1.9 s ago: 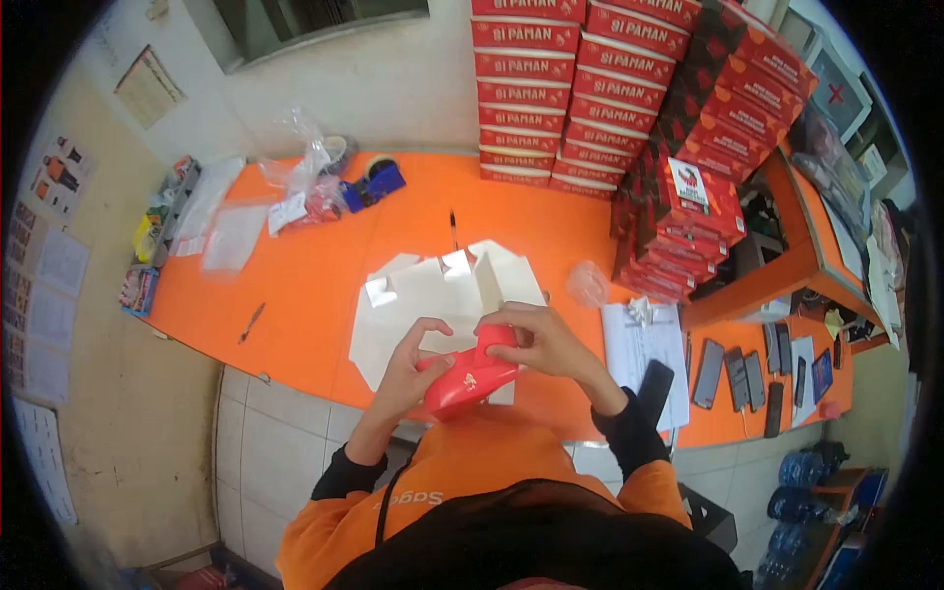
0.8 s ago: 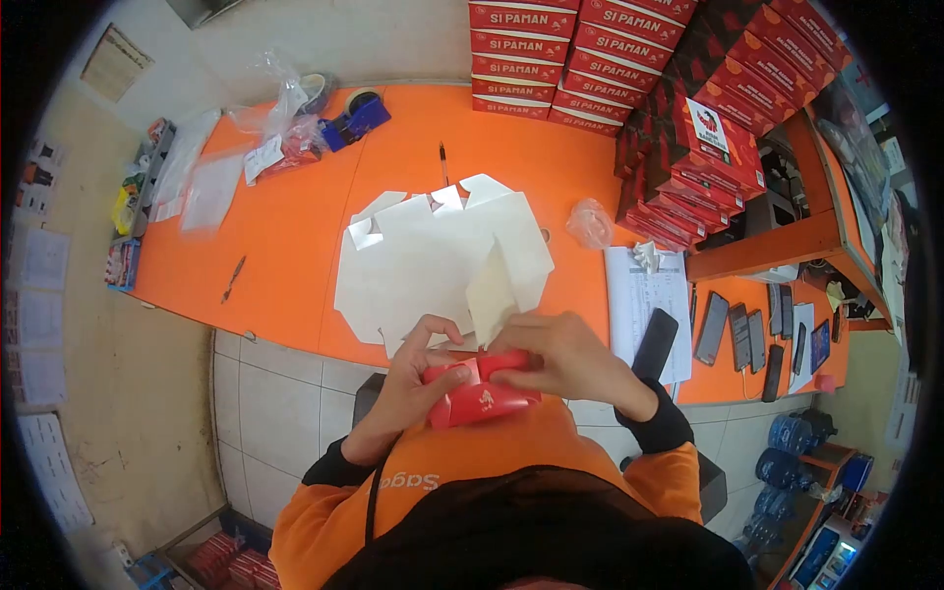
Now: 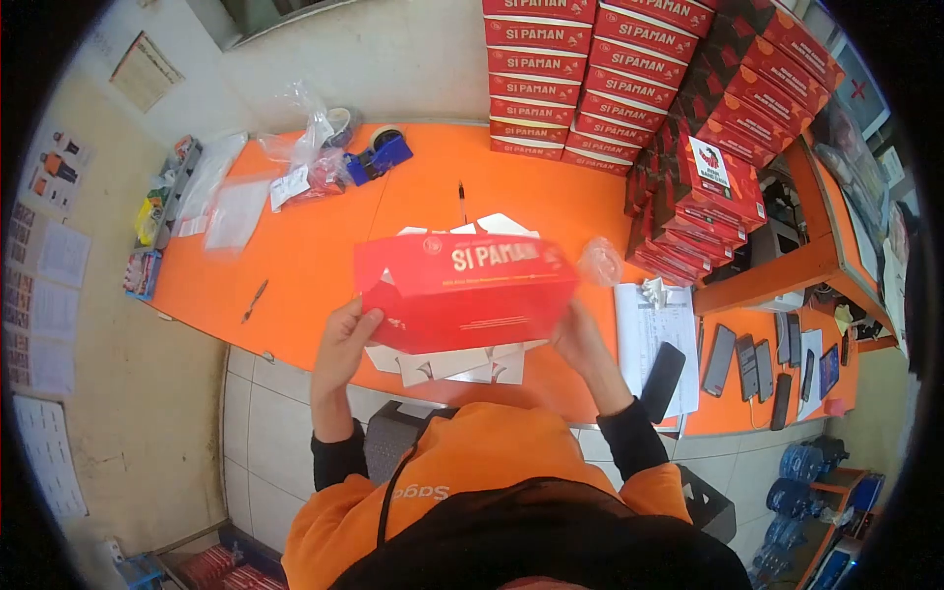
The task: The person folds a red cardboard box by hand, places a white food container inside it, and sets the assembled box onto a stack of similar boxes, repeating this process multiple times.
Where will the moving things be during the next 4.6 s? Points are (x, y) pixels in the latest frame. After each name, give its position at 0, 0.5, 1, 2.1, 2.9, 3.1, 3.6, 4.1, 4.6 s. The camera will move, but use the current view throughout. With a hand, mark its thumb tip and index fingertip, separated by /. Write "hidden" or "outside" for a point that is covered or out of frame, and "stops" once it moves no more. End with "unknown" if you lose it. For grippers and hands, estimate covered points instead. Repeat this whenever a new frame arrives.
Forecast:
red and cream Si Paman cardboard box: (465, 291) (474, 381) (493, 364) (471, 312) (476, 273) (481, 284) (481, 309) stops
left hand: (378, 313)/(394, 300) (459, 377)/(478, 352) (483, 347)/(495, 306) (446, 301)/(443, 297) (416, 297)/(407, 273) (420, 299)/(416, 281) (441, 327)/(435, 313) (452, 352)/(439, 307) (449, 349)/(447, 314)
right hand: (564, 289)/(542, 283) (499, 348)/(507, 328) (515, 346)/(518, 346) (489, 326)/(499, 328) (444, 336)/(454, 329) (446, 337)/(448, 313) (531, 300)/(530, 274) (521, 338)/(528, 291) (532, 328)/(532, 310)

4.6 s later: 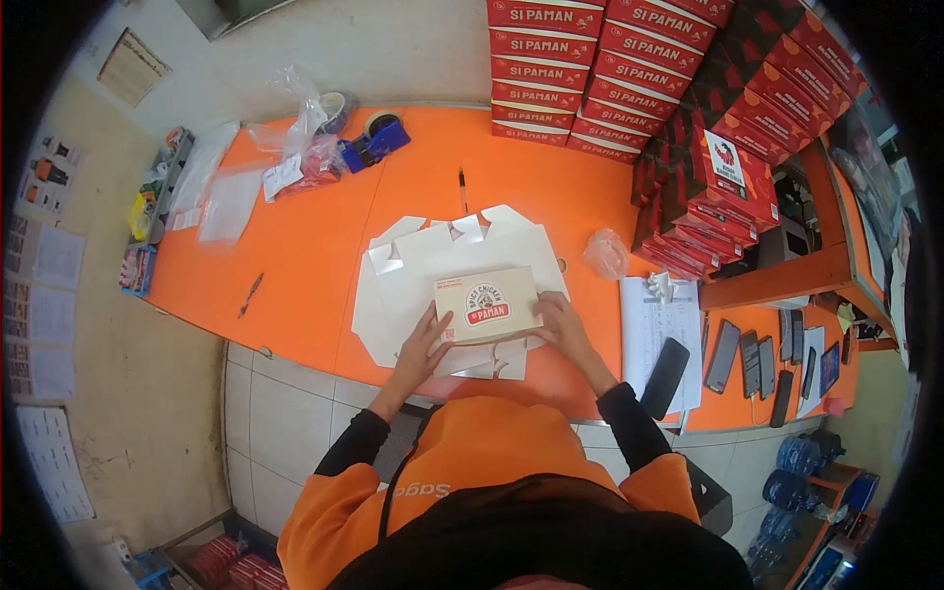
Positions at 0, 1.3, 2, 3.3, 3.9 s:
red and cream Si Paman cardboard box: (487, 305) outside hidden hidden hidden
red and cream Si Paman cardboard box: (435, 268) (435, 268) (557, 378) (513, 497) (525, 484)
left hand: (449, 345)/(448, 311) outside outside outside outside
right hand: (535, 324)/(536, 307) (468, 348)/(462, 339) (623, 571)/(616, 563) outside outside

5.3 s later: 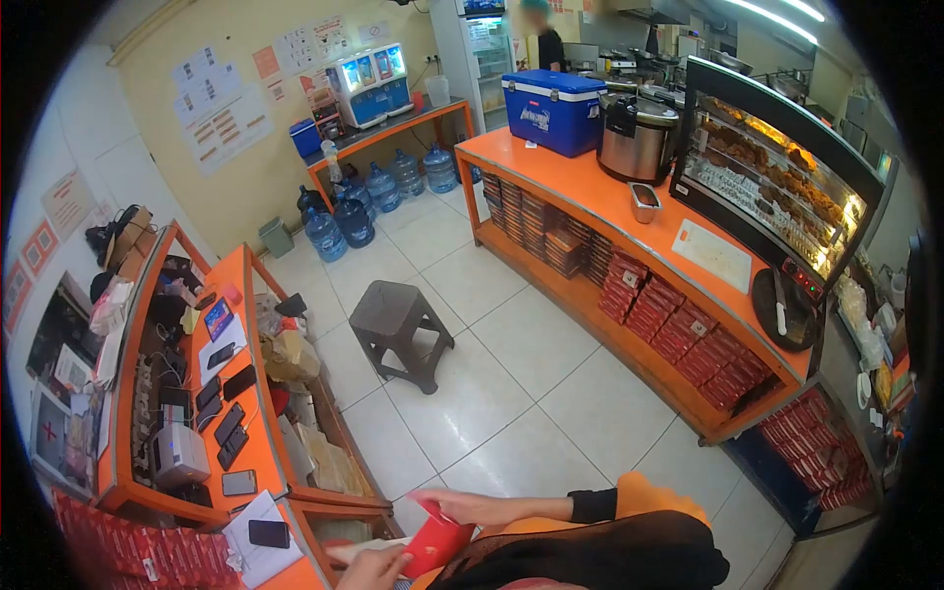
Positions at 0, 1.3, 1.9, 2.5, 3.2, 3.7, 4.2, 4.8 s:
red and cream Si Paman cardboard box: (428, 543) (402, 503) (417, 504) (391, 488) outside outside outside outside
left hand: (403, 559)/(404, 551) (393, 527)/(366, 515) (395, 515)/(390, 513) (362, 525)/(353, 527) outside outside outside outside
right hand: (435, 511)/(411, 492) (423, 502)/(428, 501) (441, 502)/(449, 499) (414, 550)/(402, 540) outside outside outside outside

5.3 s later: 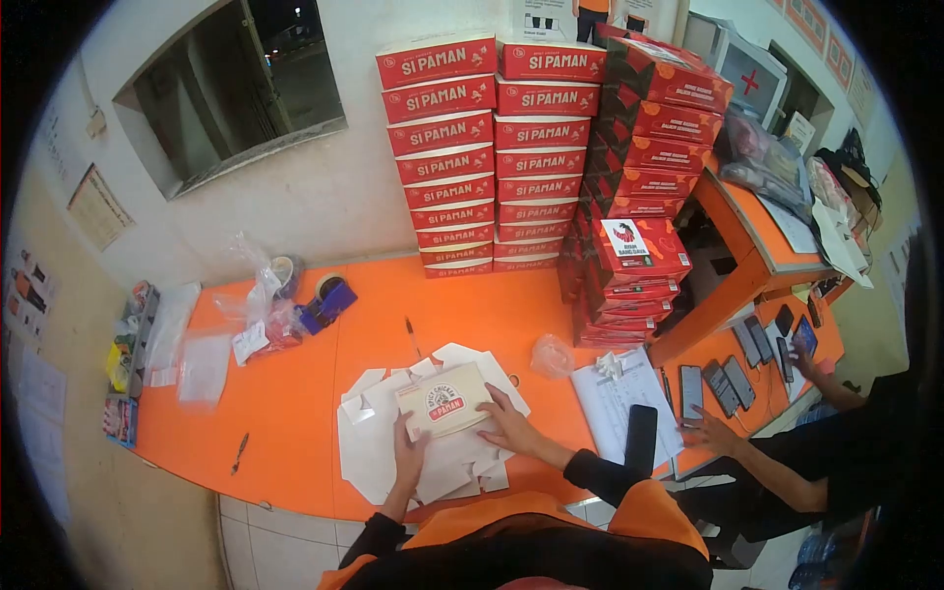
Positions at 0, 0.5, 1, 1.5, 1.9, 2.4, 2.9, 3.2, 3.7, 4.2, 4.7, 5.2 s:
red and cream Si Paman cardboard box: (444, 401) (434, 429) (431, 431) (430, 432) (428, 430) (428, 432) (427, 433) (404, 386) outside (534, 22) (547, 26) hidden
red and cream Si Paman cardboard box: (413, 428) (413, 428) (413, 428) (413, 428) (413, 428) (413, 428) (413, 428) (413, 428) (413, 428) (413, 428) (413, 428) (395, 405)
left hand: (427, 435)/(405, 410) (406, 448)/(391, 433) (404, 451)/(389, 433) (400, 452)/(387, 434) (397, 451)/(386, 433) (397, 451)/(386, 434) (395, 451)/(386, 434) (372, 410)/(380, 398) (339, 204)/(332, 161) (463, 489)/(459, 463) (454, 487)/(447, 477) (416, 435)/(417, 438)
right hand: (480, 434)/(479, 410) (542, 110)/(560, 72) (547, 120)/(556, 95) (547, 168)/(557, 146) (542, 196)/(548, 180) (537, 220)/(538, 216) (529, 247)/(531, 249) (444, 349)/(418, 327) (540, 24)/outside (547, 34)/(541, 0) (557, 44)/(561, 3) (485, 468)/(467, 474)

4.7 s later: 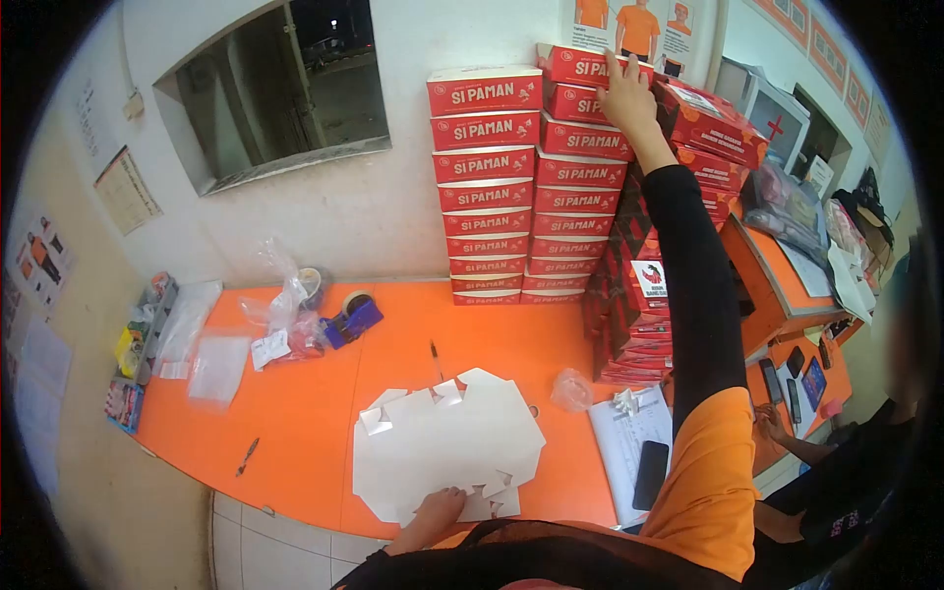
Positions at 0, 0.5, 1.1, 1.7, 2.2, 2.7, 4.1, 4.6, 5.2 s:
red and cream Si Paman cardboard box: (447, 447) (462, 452) (470, 502) (482, 513) (488, 462) (470, 460) (522, 456) (552, 466) (496, 464)
left hand: (466, 510)/(460, 500) (437, 457)/(437, 460) (491, 512)/(500, 506) (477, 514)/(476, 491) (455, 450)/(451, 445) (358, 466)/(371, 441) (431, 478)/(421, 462) (455, 469)/(451, 469) (399, 467)/(402, 451)
right hand: (601, 86)/(608, 46) (507, 492)/(490, 498) (512, 523)/(507, 494) (508, 512)/(508, 501) (515, 463)/(523, 457) (544, 428)/(531, 439) (511, 467)/(511, 462) (504, 484)/(509, 485) (519, 440)/(521, 417)

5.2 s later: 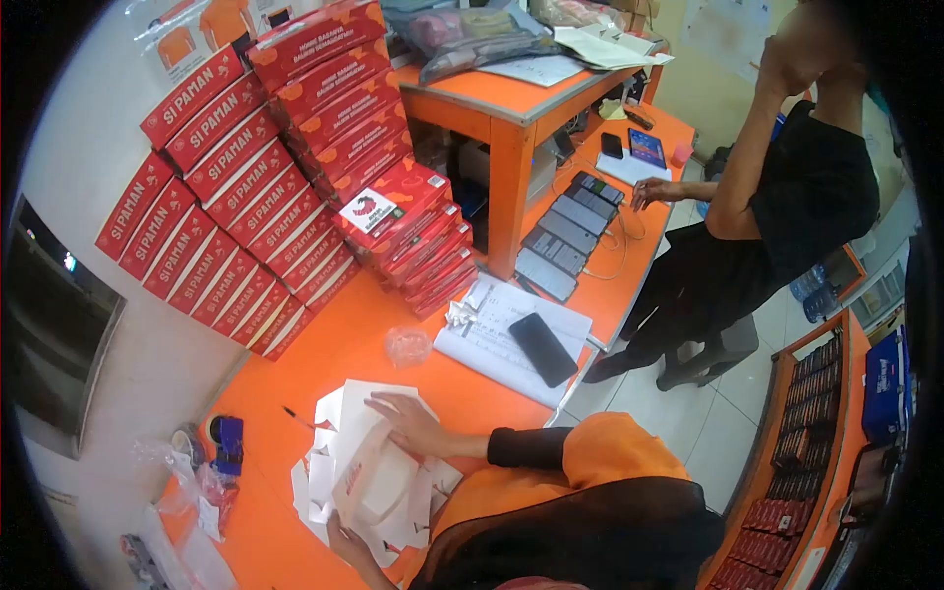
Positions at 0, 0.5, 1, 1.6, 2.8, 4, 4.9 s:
red and cream Si Paman cardboard box: (372, 475) (368, 466) (374, 471) (370, 475) (113, 172) hidden (103, 184)
red and cream Si Paman cardboard box: (356, 447) (356, 447) (356, 447) (356, 447) (356, 447) (337, 472) (350, 477)
left hand: (342, 524)/(332, 511) (363, 509)/(334, 504) (387, 511)/(358, 498) (394, 511)/(364, 500) (112, 204)/(73, 202) (322, 528)/(305, 513) (348, 529)/(347, 527)
right hand: (383, 434)/(366, 416) (381, 439)/(366, 412) (406, 469)/(382, 439) (416, 455)/(406, 449) (418, 506)/(399, 505) (335, 462)/(332, 464) (366, 485)/(360, 479)

